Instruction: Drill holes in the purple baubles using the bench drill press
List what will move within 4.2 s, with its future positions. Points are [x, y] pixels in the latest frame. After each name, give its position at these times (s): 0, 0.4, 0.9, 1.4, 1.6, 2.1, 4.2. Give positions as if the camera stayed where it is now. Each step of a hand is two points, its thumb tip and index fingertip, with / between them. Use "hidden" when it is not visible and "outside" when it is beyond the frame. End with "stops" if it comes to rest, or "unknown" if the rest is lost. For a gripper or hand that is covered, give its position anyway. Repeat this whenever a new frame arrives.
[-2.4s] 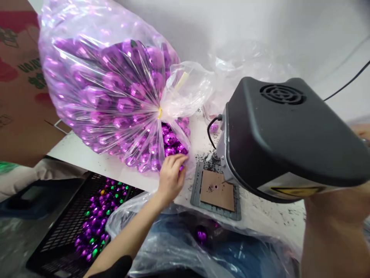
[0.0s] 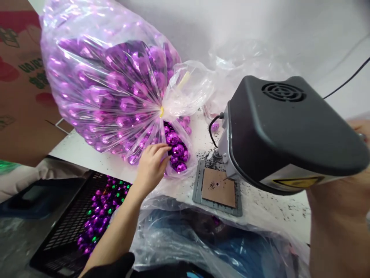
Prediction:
red drill press lever handle: [362, 138] [351, 145] [354, 142] [356, 142] [356, 143] [357, 143] [339, 208]
purple bauble: hidden [168, 142] [203, 186] [210, 178] [213, 179] [219, 182] [221, 183]
left hand: [167, 155]/[169, 148] [175, 147]/[170, 133] [201, 178]/[206, 181] [216, 184]/[211, 174] [218, 185]/[213, 173] [226, 190]/[222, 176] [224, 189]/[225, 178]
right hand: [324, 128]/[314, 137] [313, 129]/[309, 138] [321, 125]/[314, 140] [323, 123]/[318, 141] [321, 123]/[318, 140] [324, 124]/[317, 141] [317, 186]/[307, 180]

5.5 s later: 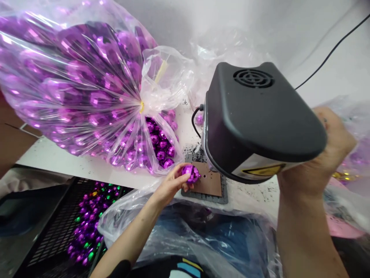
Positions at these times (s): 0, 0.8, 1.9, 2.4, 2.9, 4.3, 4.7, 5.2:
red drill press lever handle: [324, 124] [322, 124] [283, 208] [275, 212] [304, 192] [324, 122] [324, 122] [324, 126]
purple bauble: [191, 175] [207, 175] [208, 176] [206, 177] [207, 176] hidden hidden hidden
purple bauble: hidden hidden hidden hidden hidden [190, 172] [193, 176] [200, 172]
left hand: [192, 175]/[192, 166] [214, 180]/[209, 166] [215, 182]/[211, 169] [214, 183]/[212, 172] [214, 182]/[210, 170] [183, 168]/[191, 162] [195, 177]/[195, 167] [204, 176]/[202, 166]
right hand: [299, 114]/[285, 131] [304, 110]/[285, 130] [257, 190]/[256, 190] [249, 195]/[253, 193] [285, 172]/[281, 164] [300, 111]/[289, 129] [302, 112]/[288, 129] [307, 109]/[288, 130]

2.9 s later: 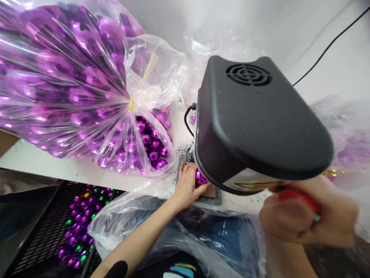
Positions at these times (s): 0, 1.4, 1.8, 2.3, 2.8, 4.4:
red drill press lever handle: [299, 200] [321, 125] [321, 126] [322, 130] [325, 143] hidden
purple bauble: hidden [183, 175] [186, 178] [193, 174] [201, 177] [201, 176]
left hand: [208, 183]/[204, 171] [176, 171]/[184, 164] [188, 180]/[189, 168] [198, 178]/[196, 167] [208, 184]/[206, 173] [207, 184]/[204, 170]
right hand: [279, 178]/[274, 169] [297, 113]/[284, 131] [299, 114]/[283, 131] [304, 111]/[283, 132] [290, 129]/[280, 139] unknown

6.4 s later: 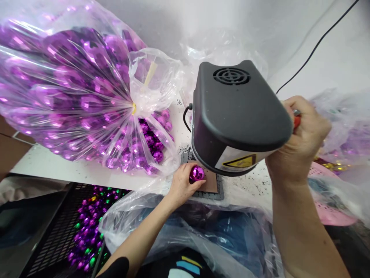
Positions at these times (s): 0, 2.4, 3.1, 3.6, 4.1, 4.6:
purple bauble: [197, 174] [203, 173] [192, 211] hidden hidden hidden
purple bauble: hidden hidden hidden [160, 166] [188, 172] [202, 174]
left hand: [203, 179]/[199, 168] [210, 179]/[205, 168] [163, 158]/[165, 153] [159, 166]/[160, 154] [192, 177]/[188, 163] [202, 179]/[203, 166]

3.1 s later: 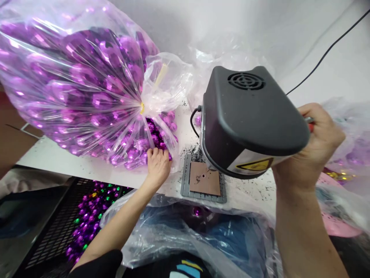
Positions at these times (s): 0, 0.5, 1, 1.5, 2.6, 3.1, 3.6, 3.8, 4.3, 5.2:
red drill press lever handle: [310, 126] [311, 123] [308, 127] [308, 126] [280, 202] [269, 202] [302, 179] [309, 124] [306, 125] [312, 121]
clear bag of purple baubles: [84, 86] [84, 86] [84, 86] [84, 86] [84, 86] [84, 86] [84, 86] [84, 86] [80, 80] [82, 83]
purple bauble: hidden [169, 165] [194, 173] [207, 175] [207, 173] [207, 173] [207, 173] [202, 188] [194, 221] hidden
left hand: [167, 158]/[169, 153] [165, 165]/[166, 153] [196, 178]/[192, 164] [205, 180]/[206, 168] [211, 180]/[209, 169] [212, 182]/[207, 167] [211, 180]/[208, 168] [208, 197]/[205, 180] [135, 152]/[126, 147] [150, 162]/[157, 165]
right hand: [281, 110]/[277, 123] [282, 110]/[276, 123] [278, 111]/[277, 125] [281, 111]/[278, 125] [258, 187]/[258, 187] [254, 187]/[252, 189] [278, 167]/[274, 166] [291, 106]/[279, 121] [283, 112]/[281, 125] [286, 112]/[281, 124]

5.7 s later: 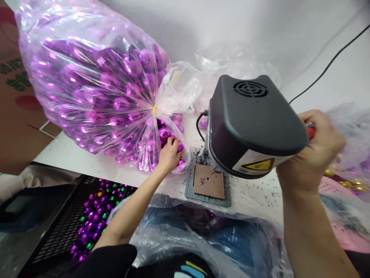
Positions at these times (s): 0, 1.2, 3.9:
red drill press lever handle: [310, 130] [313, 130] [297, 190]
purple bauble: [177, 147] [203, 178] [212, 177]
left hand: [181, 151]/[180, 142] [210, 185]/[204, 171] [220, 183]/[214, 171]
right hand: [283, 117]/[282, 128] [289, 113]/[280, 130] [281, 180]/[271, 175]

